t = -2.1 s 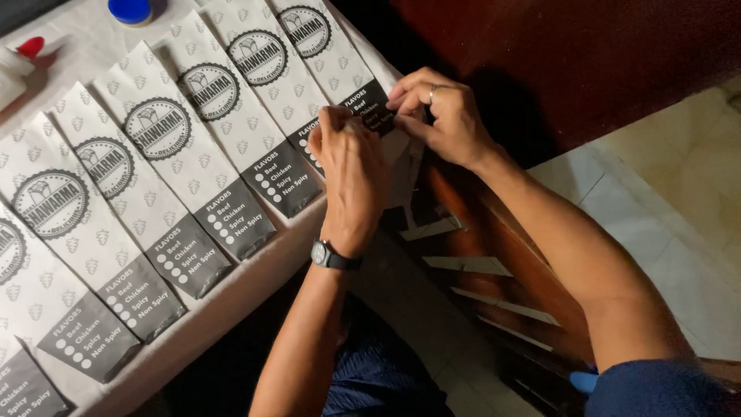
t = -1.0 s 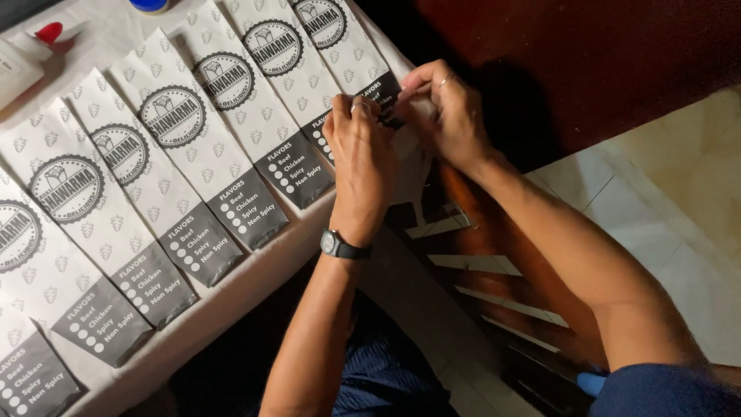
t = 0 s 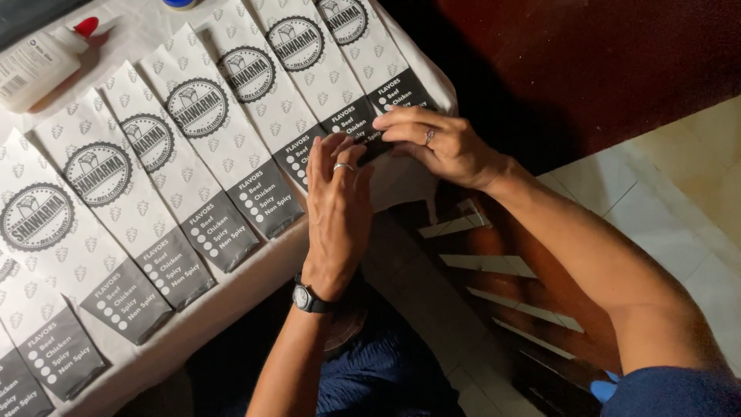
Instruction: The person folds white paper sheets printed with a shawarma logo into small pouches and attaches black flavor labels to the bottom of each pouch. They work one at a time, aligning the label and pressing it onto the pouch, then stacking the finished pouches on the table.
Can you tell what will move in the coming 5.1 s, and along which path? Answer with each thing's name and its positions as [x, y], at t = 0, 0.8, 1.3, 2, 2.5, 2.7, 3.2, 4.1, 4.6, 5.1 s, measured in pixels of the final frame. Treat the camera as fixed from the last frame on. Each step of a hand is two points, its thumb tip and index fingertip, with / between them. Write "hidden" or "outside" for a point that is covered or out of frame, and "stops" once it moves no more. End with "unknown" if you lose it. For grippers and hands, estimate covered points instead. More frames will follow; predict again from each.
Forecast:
left hand: [369, 163]/[364, 152] [363, 160]/[356, 169] [351, 153]/[360, 154] [363, 145]/[356, 136] [354, 159]/[354, 145] [342, 171]/[357, 134] [318, 199]/[306, 178] [315, 191]/[317, 198] [313, 186]/[299, 180] [330, 178]/[309, 168]
right hand: [387, 146]/[378, 136] [381, 137]/[386, 140] [383, 132]/[392, 134] [381, 123]/[382, 119] [365, 135]/[381, 120] [382, 119]/[380, 120] [342, 172]/[328, 164] [336, 172]/[338, 173] [313, 176]/[332, 156] [324, 160]/[330, 158]

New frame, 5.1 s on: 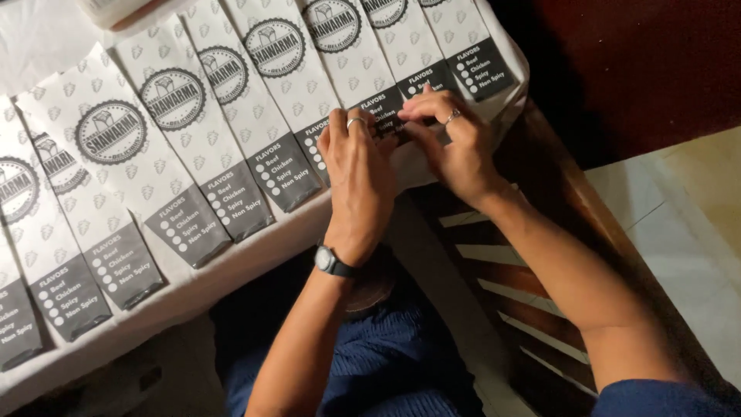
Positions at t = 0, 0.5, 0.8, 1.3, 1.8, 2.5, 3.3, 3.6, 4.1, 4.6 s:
left hand: [394, 143]/[378, 129] [375, 163]/[382, 130] [362, 185]/[367, 161] [345, 185]/[336, 174] [339, 181]/[337, 190] [334, 187]/[326, 170] [333, 183]/[338, 169] [310, 201]/[311, 188] [291, 211]/[284, 205] [291, 197]/[281, 210]
right hand: [402, 119]/[407, 119] [408, 116]/[400, 116] [416, 122]/[399, 118] [362, 171]/[353, 160] [358, 165]/[364, 167] [353, 145]/[354, 143] [357, 150]/[347, 143] [334, 169]/[319, 163] [314, 196]/[309, 192] [303, 183]/[321, 187]

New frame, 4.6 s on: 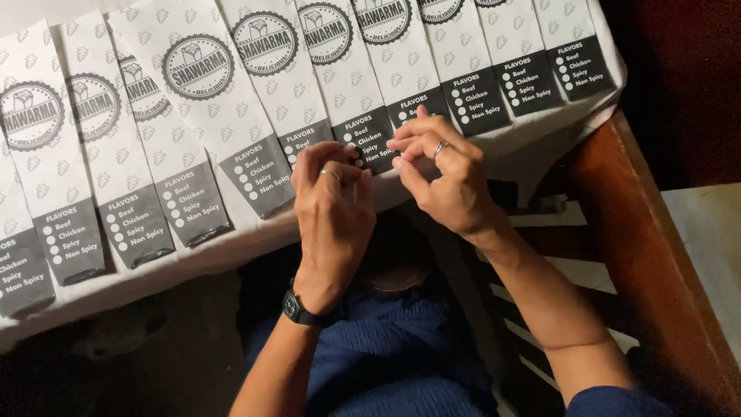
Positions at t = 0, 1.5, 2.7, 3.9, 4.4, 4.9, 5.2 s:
left hand: [366, 168]/[355, 179] [366, 195]/[369, 182] [311, 202]/[314, 201] [310, 184]/[304, 173] [269, 222]/[256, 205] [255, 230]/[250, 218] [247, 238]/[254, 224]
right hand: [387, 155]/[404, 163] [396, 151]/[368, 146] [344, 184]/[344, 183] [334, 167]/[330, 161] [291, 200]/[276, 194] [284, 218]/[275, 211] [285, 218]/[279, 216]

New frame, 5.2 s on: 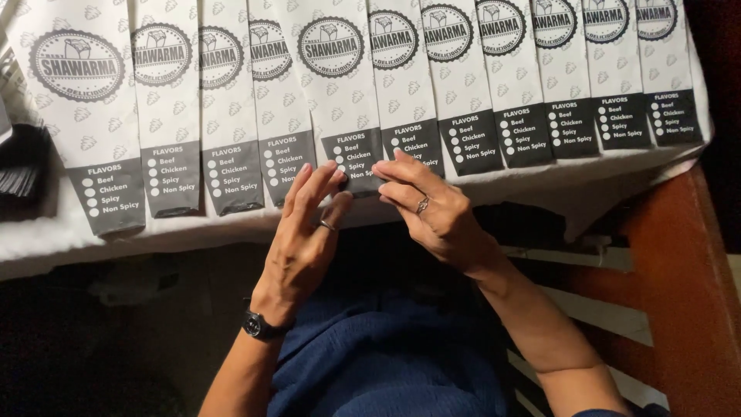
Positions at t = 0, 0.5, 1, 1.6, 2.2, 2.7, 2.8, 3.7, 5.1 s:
left hand: [338, 206]/[348, 194] [345, 186]/[337, 189] [347, 182]/[326, 184] [343, 180]/[341, 173] [287, 209]/[278, 191] [284, 204]/[279, 195] [285, 205]/[279, 196] [281, 189]/[270, 196] [261, 203]/[273, 187]
right hand: [375, 195]/[372, 192] [378, 179]/[385, 185] [357, 177]/[377, 165] [382, 175]/[371, 164] [308, 202]/[300, 190] [300, 204]/[295, 186] [302, 207]/[298, 190] [308, 184]/[324, 192] [336, 177]/[295, 169]

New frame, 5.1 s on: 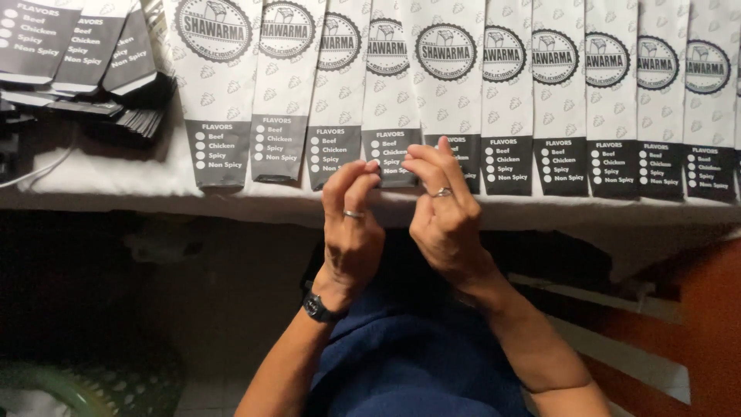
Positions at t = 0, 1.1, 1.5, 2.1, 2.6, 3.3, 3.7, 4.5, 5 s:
left hand: [364, 187]/[377, 174] [313, 196]/[315, 193] [316, 193]/[315, 192] [319, 175]/[303, 167] [341, 172]/[312, 160] [256, 187]/[247, 168] [268, 184]/[262, 163] [266, 176]/[263, 176] [265, 170]/[247, 157]
right hand: [437, 175]/[402, 160] [346, 194]/[349, 189] [350, 188]/[354, 188] [345, 173]/[350, 169] [348, 172]/[345, 161] [317, 178]/[294, 168] [292, 190]/[288, 168] [296, 178]/[305, 179] [292, 168]/[296, 154]

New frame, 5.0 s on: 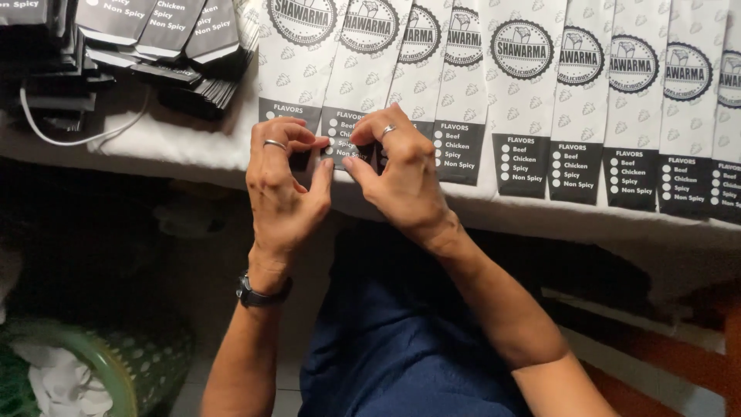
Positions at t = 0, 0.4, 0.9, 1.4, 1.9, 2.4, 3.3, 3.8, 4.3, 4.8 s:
shawarma paper pouch: [294, 73] [294, 73] [294, 73] [299, 75] [299, 77] [297, 78] [297, 83] [298, 76] [308, 76] [357, 66]
left hand: [325, 159]/[312, 144] [358, 155]/[323, 139] [289, 161]/[286, 150] [277, 173]/[266, 153] [279, 173]/[274, 165] [273, 164]/[269, 160] [261, 154]/[247, 145] [271, 151]/[219, 140] [277, 145]/[238, 140] [255, 164]/[245, 155]
right hand: [350, 159]/[358, 145] [355, 165]/[355, 148] [359, 159]/[345, 142] [303, 175]/[297, 159] [305, 175]/[306, 172] [300, 162]/[310, 169] [308, 167]/[301, 143] [298, 159]/[296, 142] [313, 164]/[306, 145] [327, 171]/[304, 151]

